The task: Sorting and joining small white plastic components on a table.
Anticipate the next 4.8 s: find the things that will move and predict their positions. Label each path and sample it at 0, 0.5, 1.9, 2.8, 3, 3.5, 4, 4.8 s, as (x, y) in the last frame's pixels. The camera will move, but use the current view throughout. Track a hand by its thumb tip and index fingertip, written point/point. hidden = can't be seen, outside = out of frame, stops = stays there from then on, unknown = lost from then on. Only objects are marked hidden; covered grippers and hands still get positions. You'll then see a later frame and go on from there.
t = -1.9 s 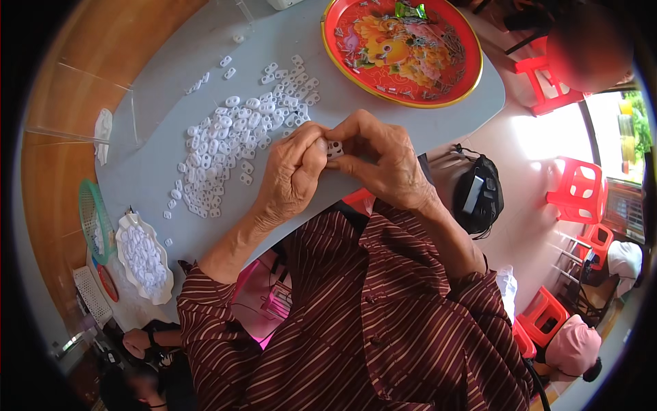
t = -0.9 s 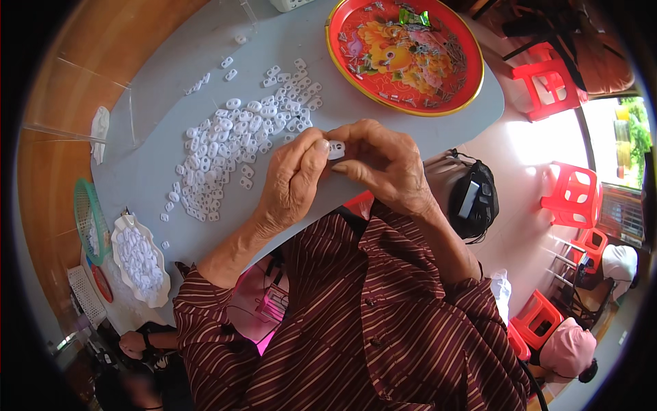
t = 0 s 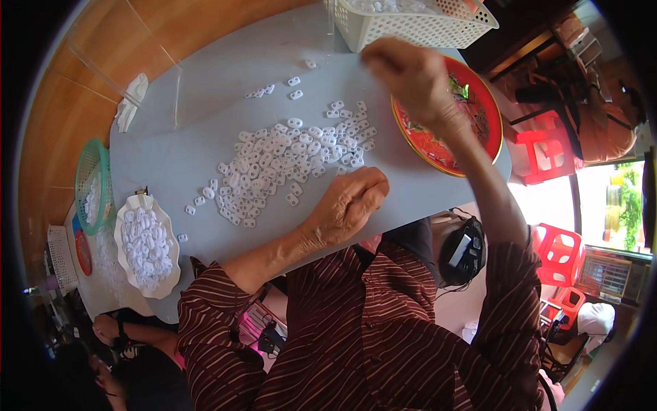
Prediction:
small white plastic base plate: hidden hidden (385, 163) (394, 188) stops
left hand: (383, 188)/(380, 197) (387, 188)/(383, 193) (378, 166)/(376, 179) (391, 182)/(389, 191) (391, 183)/(388, 192) stops
right hand: (372, 61)/(369, 56) (347, 100)/(344, 98) (403, 162)/(398, 156) (447, 111)/(442, 108) (443, 109)/(439, 107) (445, 109)/(443, 105) (457, 106)/(454, 96) (447, 101)/(450, 100)

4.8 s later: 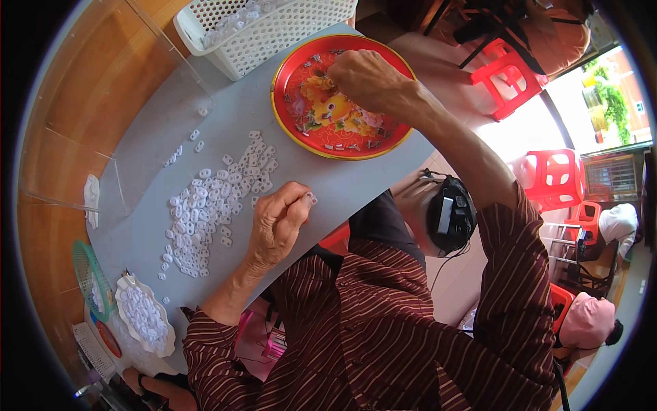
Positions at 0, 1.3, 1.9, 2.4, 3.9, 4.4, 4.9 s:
small white plastic base plate: (312, 199) (310, 191) (312, 193) (313, 195) (322, 182) (320, 186) (299, 208)
left hand: (306, 197)/(308, 202) (303, 191)/(306, 195) (308, 196)/(306, 198) (307, 198)/(308, 197) (268, 186)/(268, 177) (230, 184)/(231, 169) (262, 181)/(263, 178)
right hand: (344, 81)/(348, 78) (318, 181)/(315, 166) (320, 185)/(323, 165) (319, 188)/(320, 187) (326, 181)/(331, 181) (321, 186)/(327, 185) (303, 206)/(304, 200)

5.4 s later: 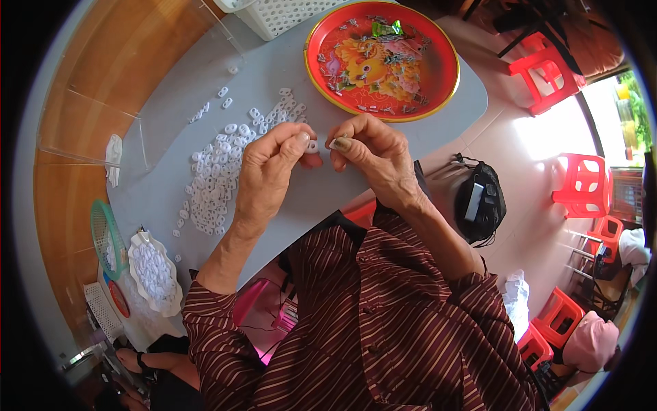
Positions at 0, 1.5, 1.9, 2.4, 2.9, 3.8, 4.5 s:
small white plastic base plate: (333, 144) (323, 154) (324, 152) (321, 155) (324, 153) (329, 167) hidden
small white oval plastic cover: (311, 147) (323, 140) (322, 139) (317, 139) (320, 143) (326, 162) (331, 167)
left hand: (304, 139)/(314, 138) (314, 137)/(314, 146) (314, 140)/(313, 149) (304, 137)/(307, 146) (310, 143)/(311, 148) (312, 158)/(313, 158) (318, 163)/(325, 159)
right hand: (338, 143)/(338, 143) (333, 152)/(331, 132) (334, 148)/(330, 131) (331, 153)/(332, 137) (333, 150)/(333, 135) (327, 179)/(327, 154) (331, 177)/(333, 160)

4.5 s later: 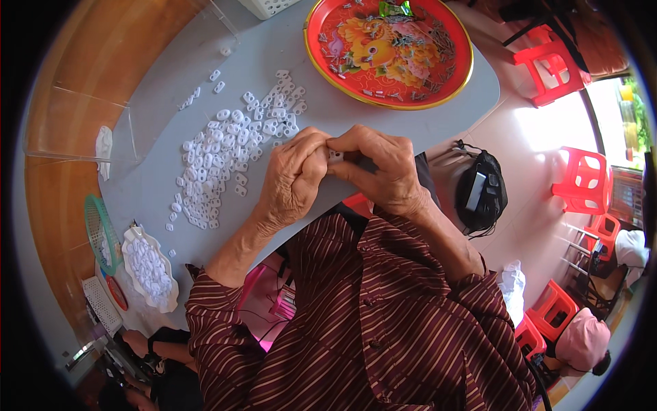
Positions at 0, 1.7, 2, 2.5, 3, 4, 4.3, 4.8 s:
right hand: (335, 167)/(337, 149) (418, 20)/(412, 18) (415, 38)/(409, 31) (411, 45)/(411, 38) (408, 46)/(404, 39) (412, 34)/(412, 29) (407, 34)/(412, 27) (327, 151)/(319, 142)

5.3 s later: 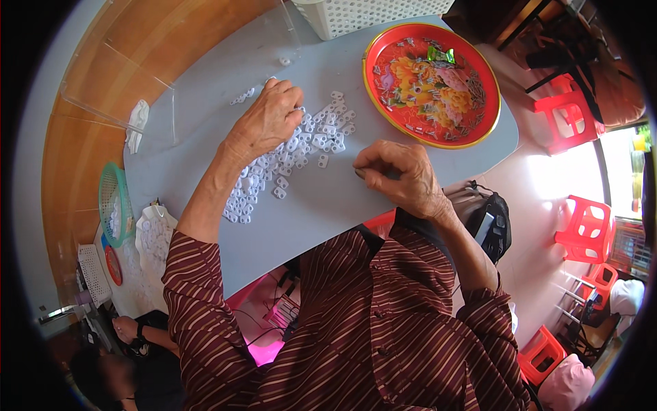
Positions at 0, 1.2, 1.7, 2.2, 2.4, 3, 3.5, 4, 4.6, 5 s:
small white plastic base plate: hidden (358, 154) (352, 156) (355, 165) (356, 167) (356, 169) (355, 169) (358, 172) (357, 166) (358, 167)
left hand: (294, 113)/(293, 107) (349, 151)/(362, 136) (351, 161)/(351, 156) (350, 166)/(349, 165) (352, 168)/(349, 168) (351, 167)/(349, 169) (349, 167)/(347, 169) (351, 172)/(345, 174) (350, 167)/(348, 168) (353, 167)/(351, 168)
right hand: (366, 174)/(362, 164) (365, 160)/(362, 153) (365, 158)/(364, 157) (365, 155)/(360, 139) (364, 156)/(362, 137) (363, 161)/(365, 138) (365, 164)/(366, 138) (362, 165)/(362, 160) (362, 153)/(362, 152) (357, 157)/(366, 158)

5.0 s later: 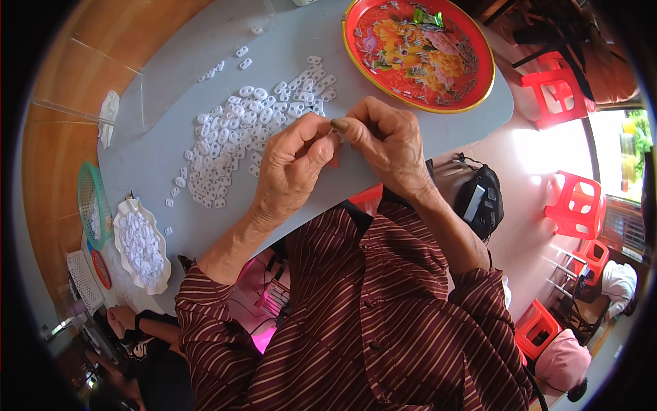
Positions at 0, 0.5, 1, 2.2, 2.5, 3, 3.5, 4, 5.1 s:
small white oval plastic cover: hidden hidden hidden (314, 104) (331, 112) (335, 112) (341, 117) (338, 119) (340, 138)
left hand: (334, 137)/(332, 138) (331, 137)/(332, 138) (338, 134)/(338, 134) (309, 97)/(311, 110) (326, 105)/(330, 117) (333, 109)/(324, 114) (332, 108)/(321, 122) (328, 117)/(323, 129) (326, 131)/(327, 135)
right hand: (338, 126)/(349, 127) (341, 128)/(346, 127) (348, 126)/(350, 125) (342, 131)/(341, 122) (343, 133)/(345, 124) (342, 135)/(350, 115) (346, 134)/(356, 112) (341, 139)/(346, 107) (337, 149)/(343, 132)

